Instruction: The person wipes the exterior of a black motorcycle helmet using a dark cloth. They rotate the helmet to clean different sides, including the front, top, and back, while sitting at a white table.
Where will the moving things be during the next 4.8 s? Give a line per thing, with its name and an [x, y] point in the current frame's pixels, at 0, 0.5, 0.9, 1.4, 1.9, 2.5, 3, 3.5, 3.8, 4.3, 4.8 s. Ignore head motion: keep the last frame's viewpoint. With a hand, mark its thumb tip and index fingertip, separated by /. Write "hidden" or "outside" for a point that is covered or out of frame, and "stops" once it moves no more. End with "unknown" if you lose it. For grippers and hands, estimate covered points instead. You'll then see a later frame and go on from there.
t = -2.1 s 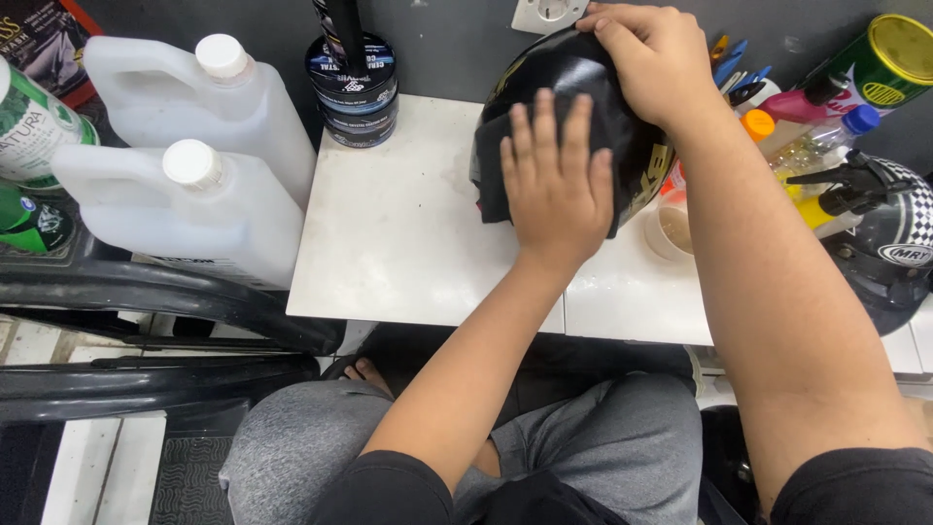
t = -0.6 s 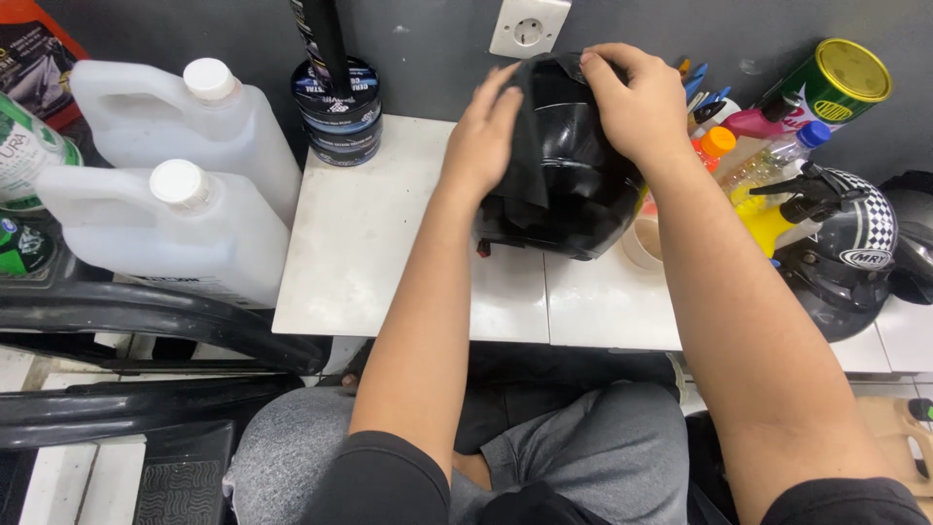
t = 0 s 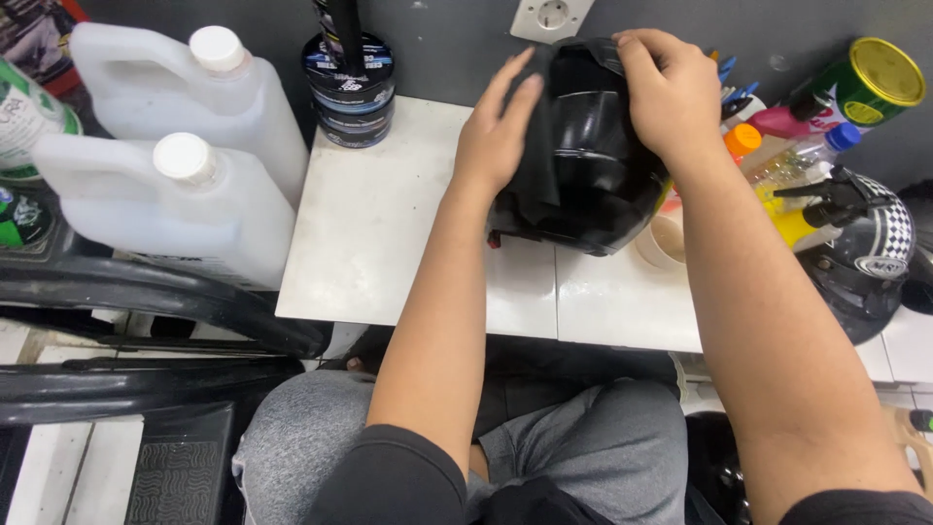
dark cloth: [531, 139] [545, 168] [496, 180] [521, 172] [540, 166] [516, 159] [537, 105] [559, 123] [515, 144] [540, 127] [553, 142]
left hand: [534, 84]/[533, 56] [556, 118]/[559, 68] [480, 142]/[472, 111] [506, 137]/[488, 103] [584, 139]/[549, 84] [522, 113]/[502, 83] [537, 53]/[545, 26] [568, 66]/[575, 32] [486, 99]/[483, 83] [531, 86]/[525, 54] [553, 111]/[553, 57]

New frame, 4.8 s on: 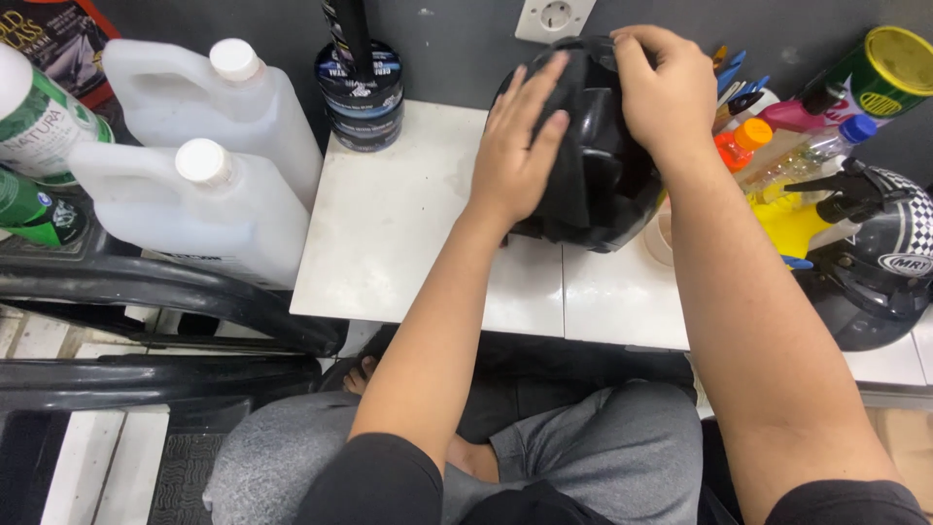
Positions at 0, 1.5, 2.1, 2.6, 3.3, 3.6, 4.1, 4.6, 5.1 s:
black helmet with gold lettering: [580, 143] [585, 137] [576, 135] [554, 120] [577, 123] [571, 110] [575, 109] [606, 114] [635, 126]
dark cloth: [558, 146] [569, 142] [514, 152] [601, 119] [530, 144] [557, 148] [599, 156] [598, 164] [632, 165]
left hand: [558, 115]/[558, 63] [592, 167]/[563, 117] [497, 111]/[481, 72] [632, 137]/[655, 89] [512, 97]/[500, 63] [594, 148]/[601, 102] [628, 170]/[649, 128] [622, 177]/[659, 44] [658, 56]/outside
right hand: [627, 43]/[611, 41] [618, 36]/[617, 24] [602, 52]/[596, 25] [610, 36]/[590, 23] [607, 37]/[600, 17] [605, 33]/[602, 13] [610, 36]/[604, 11] [684, 112]/[678, 73] [582, 173]/[614, 129]

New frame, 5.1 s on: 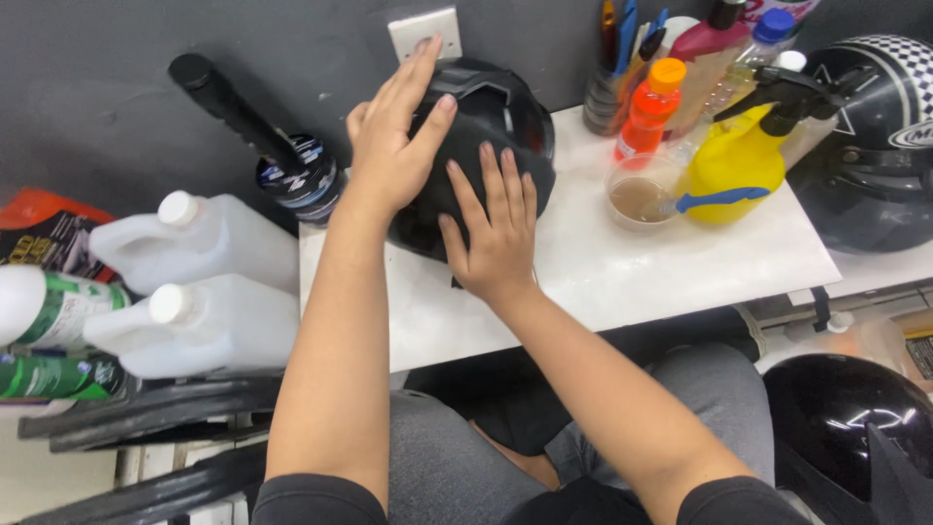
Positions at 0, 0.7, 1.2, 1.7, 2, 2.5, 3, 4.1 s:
black helmet with gold lettering: [464, 160] [469, 151] [466, 153] [467, 154] [460, 151] [455, 154] [445, 155] [448, 162]
dark cloth: [488, 190] [507, 187] [519, 167] [525, 153] [497, 201] [509, 239] [532, 216] [498, 193]
left hand: [443, 100]/[436, 45] [435, 88]/[458, 80] [442, 92]/[454, 77] [432, 90]/[452, 77] [432, 88]/[450, 74] [434, 86]/[450, 76] [429, 91]/[448, 76] [381, 82]/[449, 62]
right hand: [446, 214]/[454, 167] [470, 207]/[475, 162] [515, 157]/[521, 118] [521, 91]/[511, 62] [473, 212]/[495, 167] [506, 230]/[532, 191] [533, 220]/[545, 185] [437, 207]/[452, 151]

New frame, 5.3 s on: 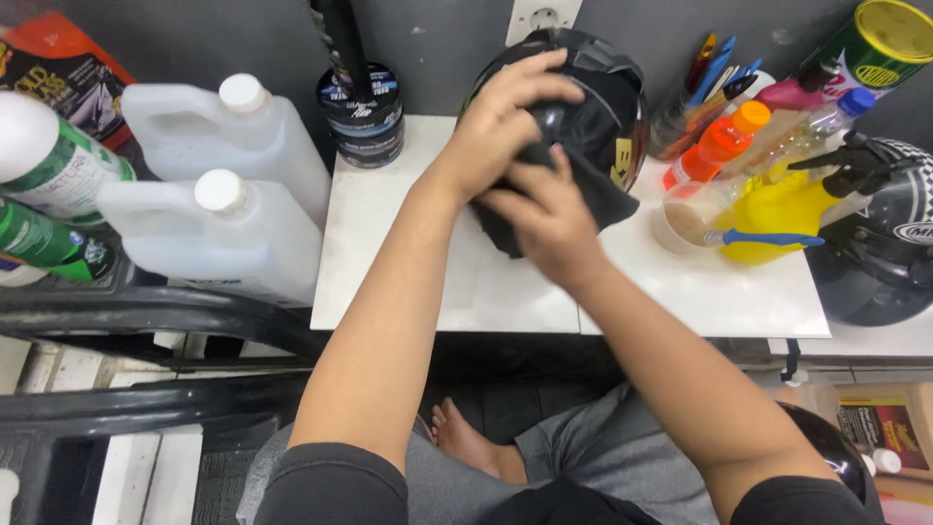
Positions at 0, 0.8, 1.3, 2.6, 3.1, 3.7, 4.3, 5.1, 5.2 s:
black helmet with gold lettering: [554, 131] [523, 133] [520, 131] [525, 136] [515, 136] [514, 141] [517, 139] [511, 140] [508, 142]
dark cloth: [554, 197] [512, 156] [476, 125] [479, 146] [443, 160] [476, 162] [517, 160] [507, 117] [484, 116]
left hand: [534, 120]/[573, 99] [558, 169]/[528, 112] [466, 97]/[444, 73] [459, 112]/[443, 93] [427, 134]/[433, 123] [447, 121]/[439, 105] [580, 168]/[557, 109] [511, 81]/[500, 41] [478, 65]/[471, 52]
right hand: [511, 200]/[491, 196] [587, 35]/[553, 29] [586, 39]/[549, 36] [568, 46]/[543, 41] [545, 63]/[536, 34] [546, 71]/[534, 43] [563, 73]/[545, 43] [557, 65]/[542, 44] [558, 64]/[540, 43]

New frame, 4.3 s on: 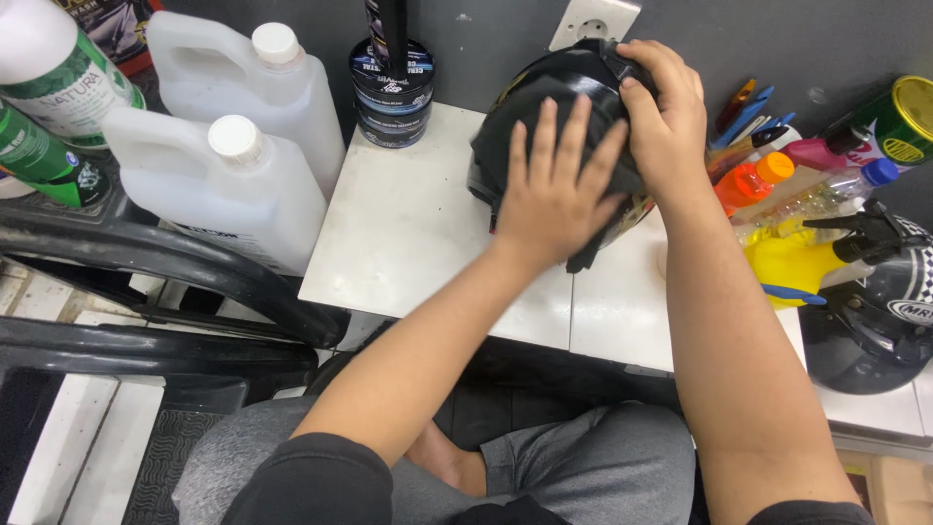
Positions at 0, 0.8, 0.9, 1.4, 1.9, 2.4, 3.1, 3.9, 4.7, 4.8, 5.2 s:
black helmet with gold lettering: [569, 146] [563, 146] [560, 147] [557, 150] [570, 146] [578, 142] [567, 140] [567, 137] [585, 141] [585, 143] [598, 152]
dark cloth: [566, 168] [563, 121] [536, 115] [577, 128] [559, 115] [518, 116] [495, 132] [502, 137] [583, 117] [620, 131] [649, 101]
left hand: [629, 187]/[619, 121] [577, 85]/[570, 41] [545, 62]/[534, 47] [604, 85]/[592, 46] [572, 67]/[554, 48] [509, 77]/[505, 70] [478, 102]/[481, 102] [479, 103]/[480, 102] [609, 95]/[593, 44] [653, 123]/[648, 57] [603, 91]/[626, 27]
right hand: [631, 85]/[619, 51] [630, 76]/[616, 51] [631, 75]/[615, 50] [638, 75]/[621, 53] [656, 78]/[637, 44] [655, 72]/[631, 44] [644, 69]/[625, 45] [640, 64]/[623, 42] [722, 46]/[622, 43] [739, 39]/[632, 33] [607, 143]/[643, 84]

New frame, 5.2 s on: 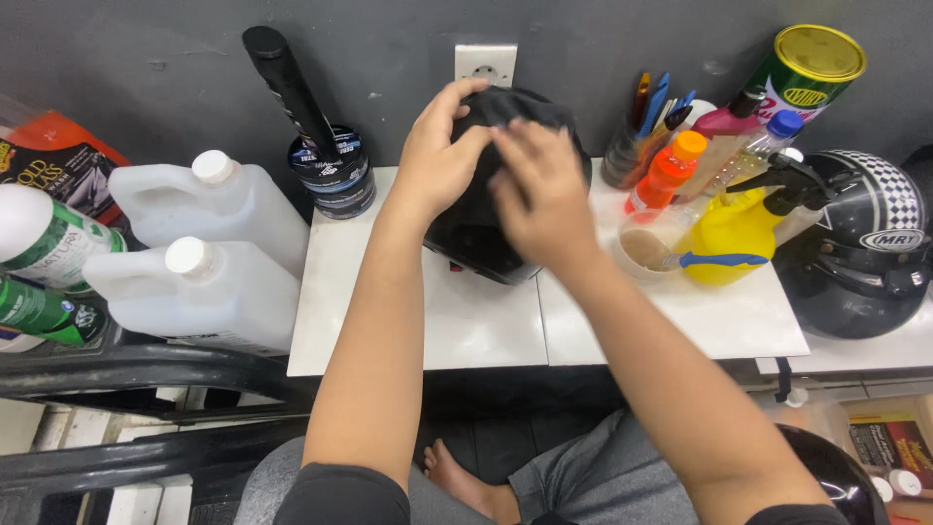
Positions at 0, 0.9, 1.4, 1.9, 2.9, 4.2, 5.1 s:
black helmet with gold lettering: [499, 184] [512, 179] [550, 177] [553, 175] [518, 169] [505, 166] [492, 165]
dark cloth: [522, 131] [555, 161] [590, 164] [596, 160] [549, 184] [462, 189] [436, 145]
left hand: [482, 133]/[485, 76] [482, 129]/[491, 101] [524, 157]/[518, 113] [553, 214]/[525, 120] [556, 172]/[564, 120] [475, 177]/[460, 144] [444, 152]/[433, 117]
right hand: [500, 175]/[510, 120] [544, 196]/[568, 155] [589, 195]/[608, 151] [584, 188]/[604, 141] [592, 189]/[604, 129] [573, 149]/[580, 113] [553, 165]/[570, 127]

